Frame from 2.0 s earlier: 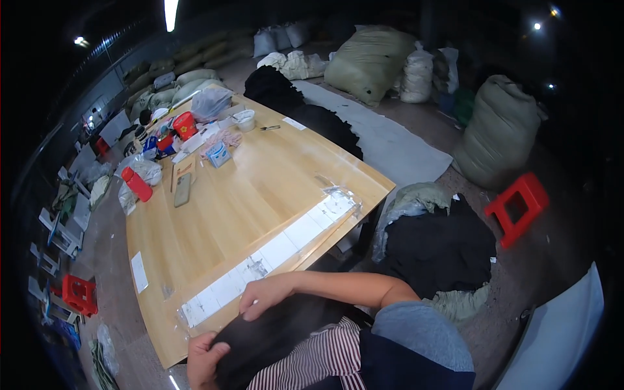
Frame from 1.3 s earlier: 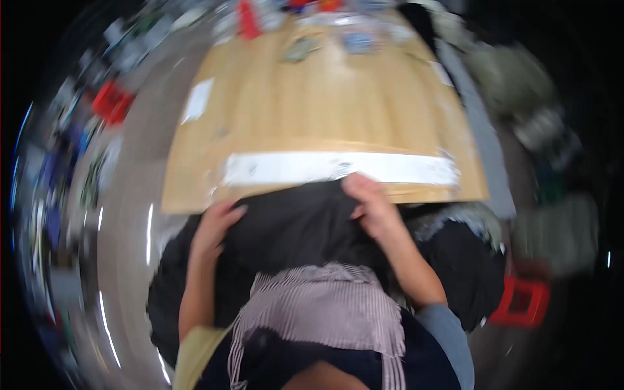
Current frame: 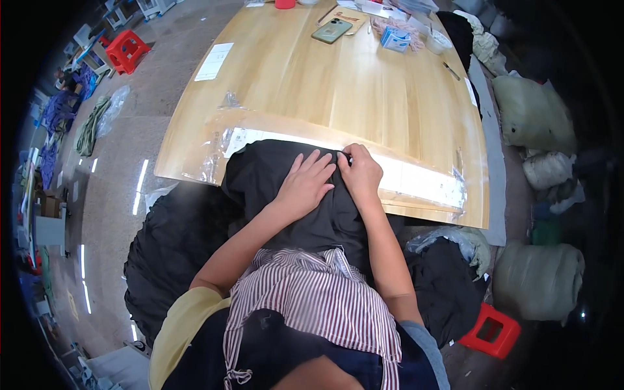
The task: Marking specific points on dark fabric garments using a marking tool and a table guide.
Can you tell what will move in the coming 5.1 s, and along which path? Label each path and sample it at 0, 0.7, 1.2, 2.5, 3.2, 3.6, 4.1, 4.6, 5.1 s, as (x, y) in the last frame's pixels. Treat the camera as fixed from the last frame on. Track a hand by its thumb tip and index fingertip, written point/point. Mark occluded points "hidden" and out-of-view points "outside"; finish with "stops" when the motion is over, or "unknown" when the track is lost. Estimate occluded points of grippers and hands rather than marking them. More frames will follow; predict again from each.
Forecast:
black garment: (293, 195) (287, 194) (278, 193) (309, 226) (374, 133) (365, 106) (338, 115) (341, 114) (346, 117)
white marking chalk: hidden (331, 149) (300, 139) hidden hidden hidden hidden hidden hidden
left hand: (330, 186)/(333, 167) (331, 186)/(335, 165) (331, 184)/(335, 165) (314, 204)/(331, 202) (303, 21)/(304, 18) (256, 86)/(260, 80) (253, 144)/(253, 138) (294, 180)/(298, 167) (320, 196)/(318, 175)
right hand: (343, 154)/(348, 153) (328, 150)/(328, 149) (299, 143)/(298, 139) (311, 239)/(309, 245) (454, 48)/(460, 42) (351, 132)/(350, 127) (352, 161)/(346, 155) (351, 164)/(344, 158) (345, 170)/(338, 164)

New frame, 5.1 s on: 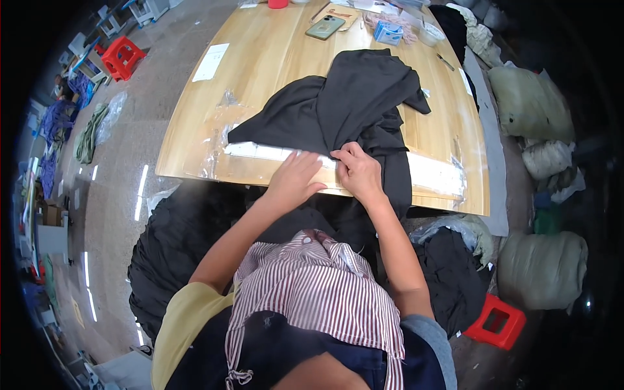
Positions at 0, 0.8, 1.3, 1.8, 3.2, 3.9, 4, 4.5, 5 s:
black garment: (343, 109) (339, 108) (338, 106) (334, 105) (163, 280) hidden hidden hidden hidden
black garment: hidden hidden hidden hidden (281, 221) (316, 210) (316, 210) (293, 246) (272, 232)
white marking chalk: hidden (328, 144) (322, 144) (290, 140) hidden hidden hidden hidden (383, 207)
left hand: (320, 188)/(318, 167) (333, 185)/(328, 156) (333, 183)/(327, 156) (329, 176)/(328, 156) (203, 289)/(203, 291) (290, 185)/(281, 172) (284, 181)/(277, 171) (204, 290)/(208, 274) (176, 220)/(181, 213)
right hand: (344, 161)/(337, 155) (324, 146)/(322, 133) (320, 146)/(322, 143) (291, 142)/(290, 136) (298, 202)/(298, 188) (351, 223)/(359, 193) (354, 223)/(365, 191) (390, 236)/(391, 221) (359, 214)/(358, 193)

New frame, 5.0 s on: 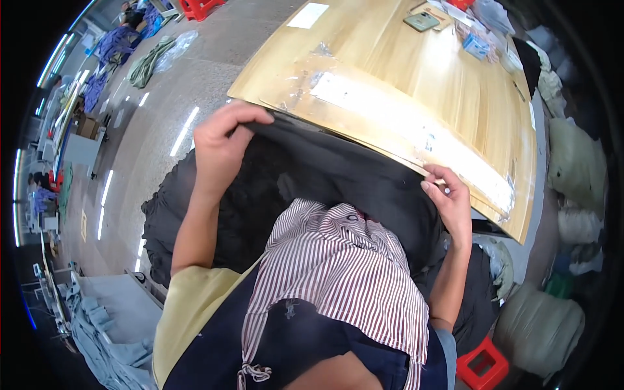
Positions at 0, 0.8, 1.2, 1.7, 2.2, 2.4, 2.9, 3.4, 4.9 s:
black garment: (341, 175) (358, 192) (346, 184) (349, 189) (345, 167) (365, 162) (362, 159) (364, 163) (357, 157)
white marking chalk: (446, 189) (447, 222) (423, 201) (381, 168) (448, 178) hidden hidden hidden (378, 105)
left hand: (251, 128)/(263, 120) (309, 182)/(310, 177) (302, 211)/(298, 204) (328, 177)/(330, 170) (284, 107)/(286, 101) (331, 105)/(329, 101) (333, 96)/(326, 96) (402, 155)/(408, 135) (407, 150)/(409, 132)
right hand: (422, 189)/(426, 170) (430, 222)/(429, 209) (333, 197)/(336, 193) (357, 182)/(365, 182) (422, 182)/(422, 171) (430, 136)/(432, 134) (423, 131)/(427, 129) (418, 132)/(423, 130) (378, 107)/(377, 103)

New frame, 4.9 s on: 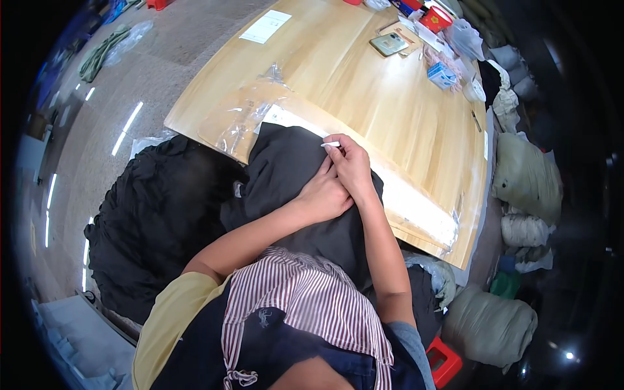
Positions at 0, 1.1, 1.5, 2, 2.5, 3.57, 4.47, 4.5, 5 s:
black garment: (302, 195) (314, 221) (326, 238) (335, 247) (483, 137) (396, 151) stops
white marking chalk: (331, 144) hidden hidden (379, 257) hidden hidden hidden hidden (355, 160)
left hand: (355, 195)/(360, 175) (334, 215)/(333, 210) (329, 212)/(346, 211) (330, 203)/(328, 204) (460, 14)/(469, 15) (284, 131)/(285, 129) (347, 194)/(354, 170) stops
right hand: (330, 147)/(329, 142) (345, 201)/(339, 217) (348, 234)/(351, 256) (366, 253)/(367, 240) (553, 122)/(557, 128) (369, 177)/(366, 171) (368, 177)/(364, 171) (369, 176)/(365, 170) (353, 163)/(351, 158)

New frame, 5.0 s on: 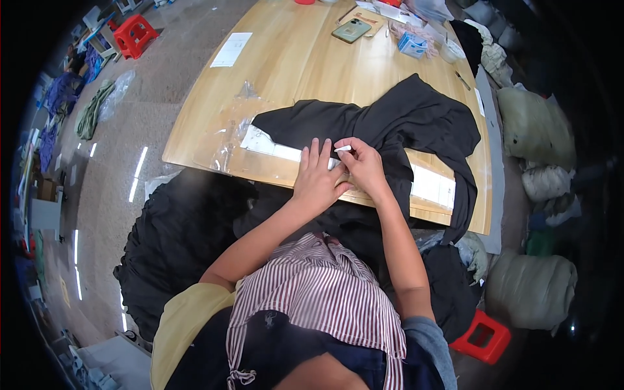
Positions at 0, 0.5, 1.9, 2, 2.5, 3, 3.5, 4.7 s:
black garment: (380, 127) (380, 125) (343, 62) (235, 53) (176, 244) hidden hidden hidden
black garment: hidden hidden (300, 203) (300, 203) (300, 203) (291, 206) (305, 201) (385, 204)
white marking chalk: (343, 149) (346, 141) (343, 230) (342, 227) hidden hidden hidden hidden
left hand: (348, 186)/(345, 160) (348, 184)/(344, 161) (218, 25)/(216, 14) (123, 101)/(112, 103) (186, 262)/(175, 253) (250, 200)/(253, 190) (179, 189)/(175, 179) (405, 193)/(416, 186)
right hand: (341, 153)/(339, 148) (340, 143)/(343, 141) (338, 227)/(339, 232) (340, 225)/(340, 229) (326, 223)/(317, 221) (326, 218)/(332, 210) (466, 228)/(466, 223) (447, 154)/(433, 151)

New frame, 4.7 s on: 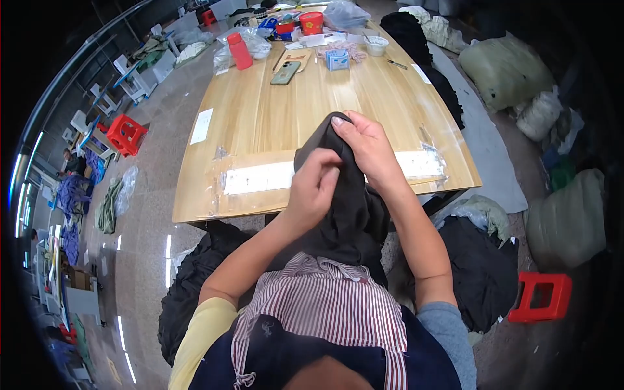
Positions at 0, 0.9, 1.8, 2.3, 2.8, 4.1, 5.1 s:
black garment: (346, 195) (346, 207) (310, 225) (305, 223) (324, 222) (300, 231) (295, 225)
white marking chalk: hidden hidden hidden hidden hidden (301, 169) (311, 191)
left hand: (329, 170)/(334, 160) (320, 199)/(324, 187) (245, 187)/(245, 187) (249, 182)/(245, 178) (320, 212)/(311, 182) (323, 202)/(308, 177) (292, 179)/(292, 176)
right hand: (337, 122)/(327, 127) (330, 212)/(328, 203) (338, 157)/(344, 161) (338, 160)/(344, 162) (338, 160)/(342, 159) (300, 170)/(301, 167) (308, 185)/(301, 186)

